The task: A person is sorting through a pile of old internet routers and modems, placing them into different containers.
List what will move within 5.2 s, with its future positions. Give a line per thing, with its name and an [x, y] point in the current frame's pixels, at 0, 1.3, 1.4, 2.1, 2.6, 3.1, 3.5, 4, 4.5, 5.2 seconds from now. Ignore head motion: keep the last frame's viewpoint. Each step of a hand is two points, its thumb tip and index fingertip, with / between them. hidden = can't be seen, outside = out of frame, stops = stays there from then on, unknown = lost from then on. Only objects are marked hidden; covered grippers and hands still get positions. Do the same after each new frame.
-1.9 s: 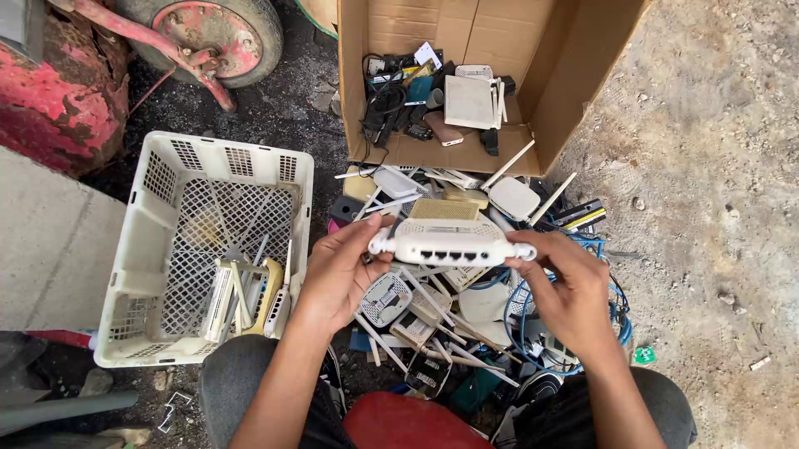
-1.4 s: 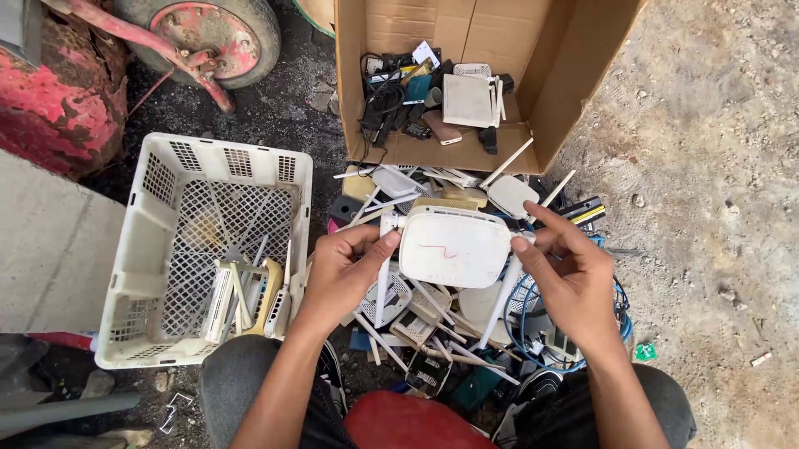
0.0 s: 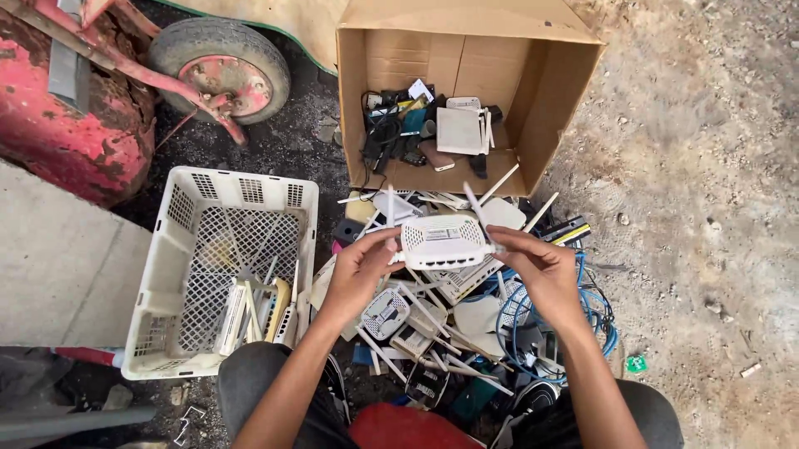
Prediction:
white two-antenna router with red scribble: [443, 241] [439, 246] [440, 253] [418, 262] [414, 248] [437, 249] [438, 247] [450, 256] [433, 250] [205, 282]
left hand: [393, 245]/[402, 232] [403, 276]/[396, 231] [400, 265]/[399, 239] [370, 227]/[406, 242] [382, 243]/[384, 229] [426, 272]/[418, 242] [410, 260]/[417, 246] [428, 272]/[423, 249] [406, 243]/[395, 228] [194, 312]/[177, 304]
right hand: [500, 250]/[494, 233] [486, 259]/[483, 233] [489, 257]/[482, 239] [445, 295]/[440, 276] [456, 292]/[443, 284] [478, 251]/[500, 237] [481, 249]/[487, 245] [485, 252]/[488, 237] [462, 271]/[462, 244] [298, 277]/[289, 253]

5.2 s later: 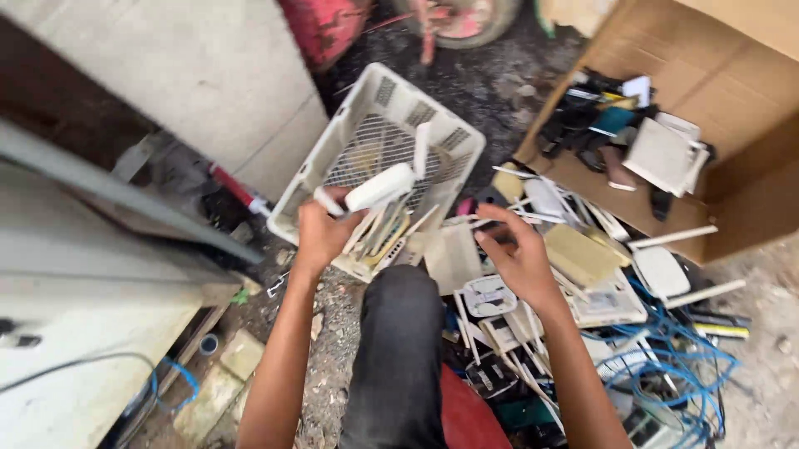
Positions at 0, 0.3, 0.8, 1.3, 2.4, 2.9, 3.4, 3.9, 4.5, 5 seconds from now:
white two-antenna router with red scribble: [381, 188] [339, 201] [346, 215] stops
white two-antenna router: [488, 296] [488, 296] [488, 296] [488, 296] hidden hidden [615, 313] [650, 297] [644, 263] [645, 259]
left hand: [365, 211]/[354, 197] [333, 224]/[327, 213] [336, 242]/[333, 218] [411, 222]/[421, 216] [533, 301]/[531, 301] [540, 294]/[539, 284] [569, 255]/[638, 241] [616, 279]/[634, 259] [603, 249]/[606, 218] [607, 236]/[624, 213]
right hand: [479, 234]/[479, 207] [462, 261]/[458, 245] [495, 302]/[491, 294] [514, 324]/[510, 311] [494, 296]/[497, 276] [503, 307]/[504, 285] [648, 325]/[611, 310] [748, 291]/[647, 304] [709, 279]/[681, 265] [705, 280]/[678, 265]

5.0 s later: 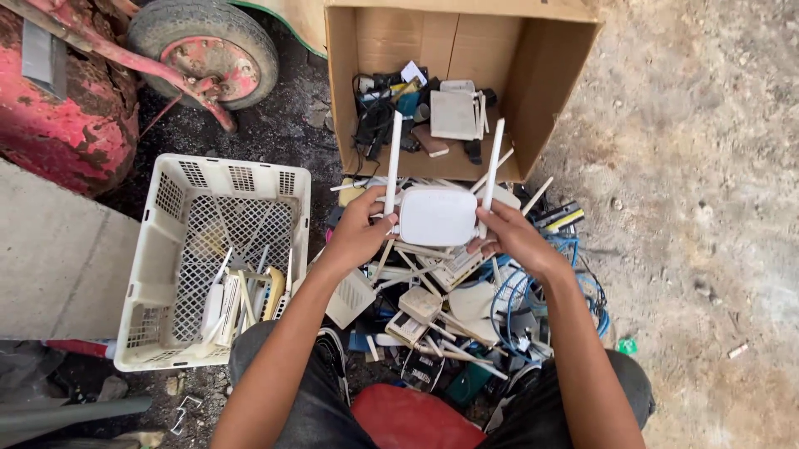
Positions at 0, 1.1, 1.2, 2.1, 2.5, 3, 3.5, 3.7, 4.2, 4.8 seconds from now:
white two-antenna router: [437, 216] [446, 214] [454, 221] [434, 246] [423, 263] [452, 234] [444, 235] [442, 231] [444, 216] [442, 217]
left hand: [395, 215]/[401, 190] [410, 215]/[411, 189] [424, 228]/[428, 203] [427, 249]/[442, 225] [429, 253]/[441, 239] [395, 215]/[401, 196] [394, 215]/[401, 191] [388, 215]/[392, 186] [380, 202]/[389, 182] [387, 206]/[398, 195]
right hand: [480, 209]/[467, 206] [485, 213]/[471, 203] [488, 216]/[475, 203] [459, 272]/[458, 222] [446, 280]/[445, 232] [511, 234]/[504, 205] [500, 232]/[496, 201] [496, 228]/[491, 198] [507, 211]/[490, 220] [523, 205]/[502, 205]

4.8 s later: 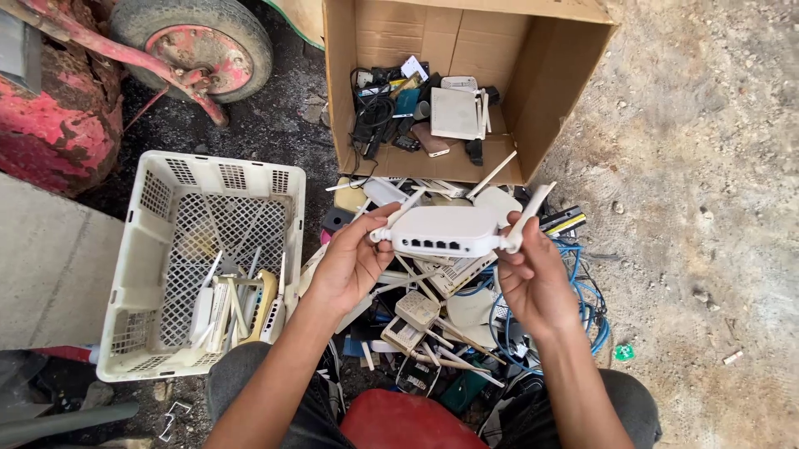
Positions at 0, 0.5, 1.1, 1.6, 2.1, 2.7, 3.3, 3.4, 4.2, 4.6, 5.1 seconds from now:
white two-antenna router: [446, 231] [439, 232] [462, 213] [454, 204] [432, 216] [427, 238] [401, 257] [387, 253] [470, 145] [482, 110] [477, 104]
left hand: [387, 218]/[398, 205] [393, 224]/[404, 211] [402, 245]/[398, 216] [399, 244]/[369, 234] [366, 216]/[369, 200] [380, 235]/[392, 203] [389, 219]/[389, 193] [381, 209]/[374, 192] [396, 230]/[392, 201] [397, 250]/[400, 228] [386, 248]/[390, 235]
right hand: [533, 222]/[509, 219] [499, 240]/[530, 233] [551, 209]/[557, 199] [533, 212]/[529, 208] [512, 220]/[519, 204] [476, 235]/[481, 196] [473, 286]/[473, 271] [471, 303]/[452, 306] [458, 201]/[452, 207] [463, 151]/[456, 157] [449, 134]/[449, 145]

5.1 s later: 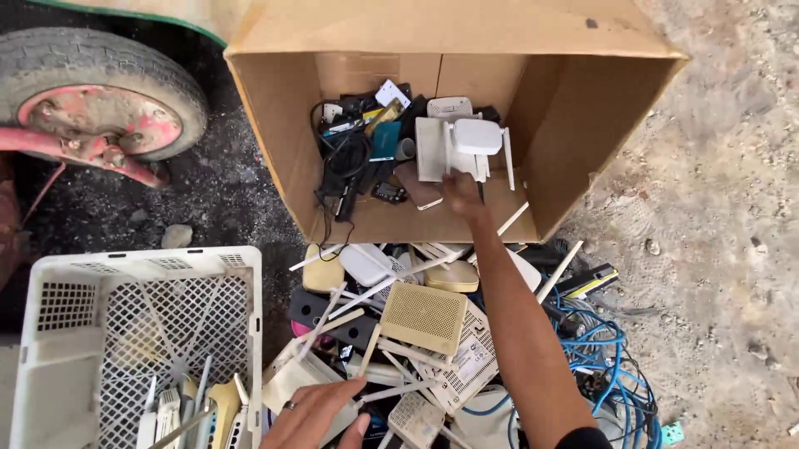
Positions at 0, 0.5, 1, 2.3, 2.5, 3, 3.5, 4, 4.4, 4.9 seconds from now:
left hand: [366, 416]/[371, 378] outside/[388, 420] outside outside outside outside outside outside/[356, 436] outside outside
right hand: [444, 174]/[445, 185] [456, 288]/[448, 287] outside outside outside outside/[416, 448] outside [566, 439]/[468, 440] outside outside/[513, 435]

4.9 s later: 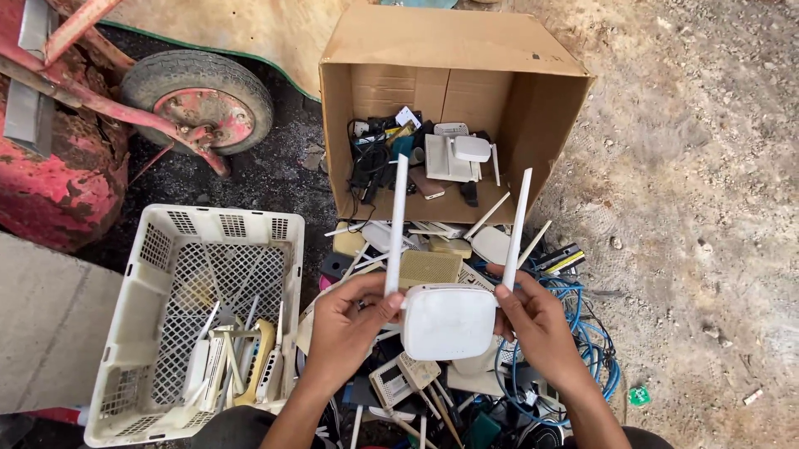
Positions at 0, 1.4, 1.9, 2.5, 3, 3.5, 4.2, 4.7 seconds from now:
white two-antenna router with dark underside: [448, 322] [446, 323] [430, 319] [427, 322] [423, 319] [421, 304] [448, 310] [450, 303]
left hand: [402, 304]/[402, 281] [391, 292]/[391, 277] [391, 285]/[387, 257] [404, 293]/[399, 263] [399, 289]/[397, 268] [391, 285]/[376, 267] [390, 297]/[394, 271] [378, 298]/[399, 281]
right hand: [500, 290]/[485, 272] [503, 290]/[495, 261] [500, 305]/[497, 268] [499, 303]/[492, 272] [504, 312]/[476, 293] [504, 308]/[508, 251] [482, 303]/[474, 297] [487, 297]/[479, 277]

